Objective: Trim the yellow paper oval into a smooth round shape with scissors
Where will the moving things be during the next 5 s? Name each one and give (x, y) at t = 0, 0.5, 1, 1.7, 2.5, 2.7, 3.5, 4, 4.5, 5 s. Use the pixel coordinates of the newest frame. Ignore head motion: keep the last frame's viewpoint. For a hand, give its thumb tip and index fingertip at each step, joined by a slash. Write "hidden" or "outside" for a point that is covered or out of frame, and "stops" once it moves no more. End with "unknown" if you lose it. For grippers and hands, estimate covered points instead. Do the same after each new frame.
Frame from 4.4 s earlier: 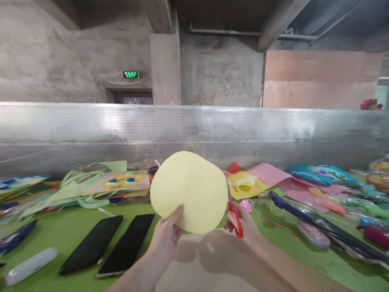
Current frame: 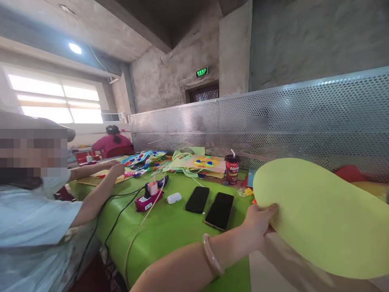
yellow paper oval: (322, 216) (308, 208) (302, 205) (285, 196) (286, 193) (286, 194) (286, 194) (287, 194) (280, 191) (276, 190)
red-handled scissors: hidden hidden outside outside (383, 242) (383, 241) (384, 242) (381, 239) (375, 238) (369, 236)
left hand: (281, 205)/(279, 204) (278, 202)/(280, 199) (277, 207)/(278, 205) (278, 209)/(274, 203) (277, 207)/(272, 200) (277, 207)/(271, 200) (276, 206)/(272, 200) (277, 207)/(273, 201) (270, 200)/(265, 198) (264, 198)/(259, 195)

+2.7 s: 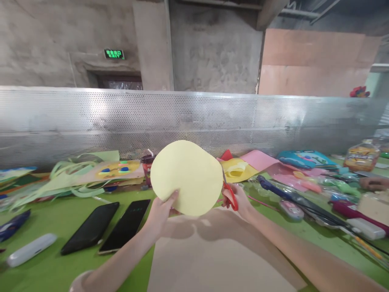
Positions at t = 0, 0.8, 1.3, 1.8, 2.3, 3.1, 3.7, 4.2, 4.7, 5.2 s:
left hand: (179, 192)/(178, 186) (179, 191)/(179, 187) (179, 192)/(179, 187) (174, 187)/(174, 186) (170, 187)/(169, 186) stops

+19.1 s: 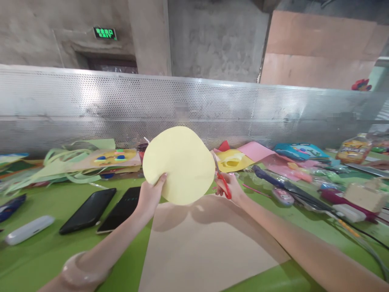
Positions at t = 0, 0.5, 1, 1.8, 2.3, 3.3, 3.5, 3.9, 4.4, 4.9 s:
yellow paper oval: (179, 165) (180, 165) (180, 167) (185, 177) (196, 193) (198, 187) (191, 180) (185, 173) stops
red-handled scissors: (221, 177) (221, 177) (221, 178) (230, 171) (231, 169) (235, 163) (234, 167) (225, 175) (227, 178) (227, 178)
left hand: (166, 174)/(164, 172) (166, 175)/(164, 172) (167, 174)/(165, 172) (171, 176)/(170, 172) (180, 182)/(179, 180) (177, 182)/(179, 180) (170, 177)/(170, 174) (165, 174)/(165, 171) stops
right hand: (216, 181)/(219, 184) (215, 181)/(217, 184) (216, 182)/(217, 184) (223, 171)/(224, 178) unknown

